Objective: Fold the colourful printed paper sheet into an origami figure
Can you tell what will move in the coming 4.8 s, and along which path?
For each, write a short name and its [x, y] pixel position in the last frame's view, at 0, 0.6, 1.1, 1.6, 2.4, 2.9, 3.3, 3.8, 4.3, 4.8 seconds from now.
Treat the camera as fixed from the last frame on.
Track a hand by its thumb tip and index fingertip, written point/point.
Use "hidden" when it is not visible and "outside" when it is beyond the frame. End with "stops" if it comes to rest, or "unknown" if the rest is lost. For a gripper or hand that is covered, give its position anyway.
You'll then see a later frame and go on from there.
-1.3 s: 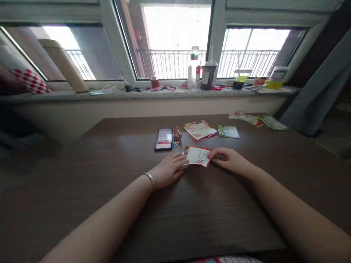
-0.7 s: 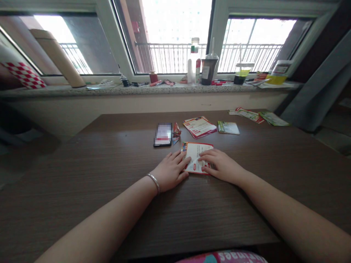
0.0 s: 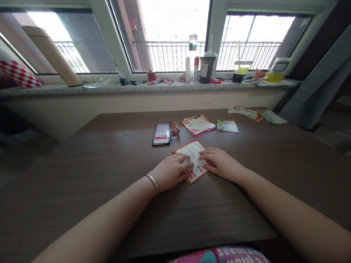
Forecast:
colourful printed paper sheet: [193, 159] [193, 161] [194, 161] [194, 162] [195, 162] [195, 168] [197, 173] [203, 181] stops
left hand: [189, 174]/[195, 167] [190, 176]/[191, 159] [190, 182]/[193, 163] [189, 186]/[191, 161] [190, 177]/[192, 165] [189, 179]/[193, 166] [187, 179]/[192, 164] [190, 180]/[196, 170] [192, 178]/[194, 163] [193, 176]/[193, 163]
right hand: [204, 166]/[199, 161] [202, 178]/[194, 171] [203, 181]/[195, 175] [203, 184]/[194, 174] [207, 169]/[202, 171] [209, 169]/[204, 173] [211, 166]/[212, 172] [207, 165]/[209, 170] [201, 164]/[201, 165] [199, 163]/[199, 163]

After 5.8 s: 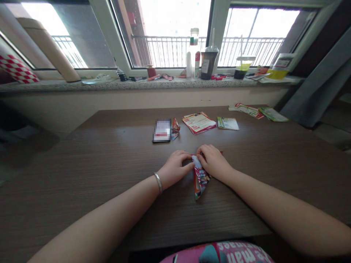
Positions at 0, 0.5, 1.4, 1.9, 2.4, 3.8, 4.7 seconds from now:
colourful printed paper sheet: [200, 176] [193, 175] [195, 159] [195, 160] [196, 158] [193, 157] [196, 169]
left hand: [195, 165]/[195, 160] [192, 161]/[190, 163] [194, 164]/[191, 165] [190, 161]/[186, 166] [190, 161]/[188, 152] [184, 163]/[191, 159] [191, 180]/[197, 166]
right hand: [199, 155]/[199, 157] [199, 157]/[199, 158] [198, 154]/[204, 155] [198, 155]/[201, 155] [199, 153]/[202, 157] [205, 166]/[198, 169] [207, 161]/[210, 167]

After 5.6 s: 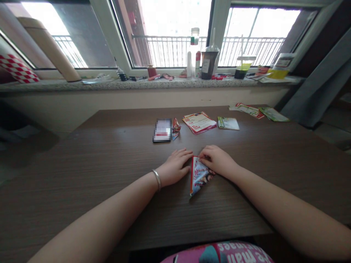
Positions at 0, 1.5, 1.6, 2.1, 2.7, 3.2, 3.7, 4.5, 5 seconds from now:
colourful printed paper sheet: [200, 175] [196, 168] [196, 168] [198, 167] [197, 165] [197, 167] [195, 168] [192, 176] [192, 176]
left hand: [190, 168]/[195, 155] [195, 158]/[193, 161] [194, 158]/[193, 161] [194, 162]/[192, 168] [193, 158]/[192, 162] [193, 158]/[191, 162] [193, 157]/[190, 161] [194, 158]/[192, 161] [195, 159]/[192, 162]

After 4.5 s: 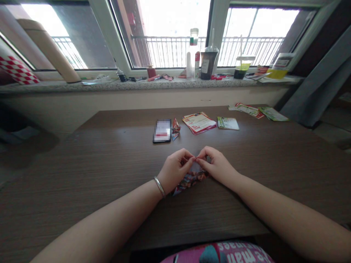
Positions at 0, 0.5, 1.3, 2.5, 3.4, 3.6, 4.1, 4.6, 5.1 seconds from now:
colourful printed paper sheet: [192, 177] [192, 176] [183, 170] [182, 166] [183, 162] [184, 157] [189, 151] stops
left hand: [195, 159]/[192, 162] [195, 160]/[192, 163] [179, 150]/[179, 152] [177, 152]/[176, 154] [177, 151]/[176, 151] [173, 143]/[175, 145] [186, 164]/[192, 163] [185, 161]/[190, 162] [185, 162]/[191, 159]
right hand: [197, 159]/[199, 162] [196, 159]/[199, 162] [191, 169]/[184, 163] [192, 173]/[188, 170] [194, 174]/[189, 169] [193, 171]/[190, 167] [196, 167]/[191, 164] [198, 166]/[192, 163] [194, 164]/[191, 153]

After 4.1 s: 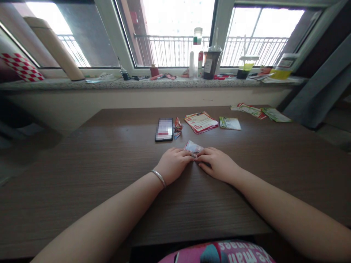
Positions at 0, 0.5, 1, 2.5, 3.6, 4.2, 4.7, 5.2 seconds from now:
colourful printed paper sheet: [192, 149] [193, 150] [193, 151] [183, 164] [192, 160] [193, 159] [192, 162] [181, 162]
left hand: [190, 162]/[195, 160] [189, 158]/[194, 160] [188, 159]/[194, 157] [181, 153]/[182, 149] [191, 152]/[189, 152] [193, 152]/[189, 155] [192, 151]/[187, 154] [181, 147]/[178, 150]
right hand: [200, 164]/[195, 161] [201, 164]/[195, 161] [198, 162]/[194, 151] [193, 164]/[187, 161] [196, 151]/[195, 151] [195, 152]/[193, 152] [194, 153]/[194, 152] [190, 160]/[186, 159]

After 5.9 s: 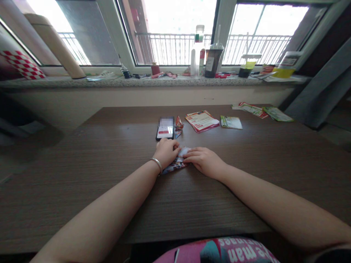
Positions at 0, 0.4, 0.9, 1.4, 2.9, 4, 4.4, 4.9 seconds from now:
colourful printed paper sheet: [180, 159] [182, 159] [182, 159] [182, 159] [194, 143] [195, 145] [197, 146] [198, 147]
left hand: [180, 148]/[178, 150] [180, 149]/[178, 149] [180, 148]/[178, 149] [180, 149]/[178, 149] [190, 160]/[193, 154] stops
right hand: [191, 161]/[183, 165] [192, 164]/[185, 167] [191, 174]/[181, 170] [190, 177]/[180, 170] [198, 153]/[193, 154] [209, 151]/[201, 154] [216, 151]/[208, 154] [227, 151]/[219, 155]

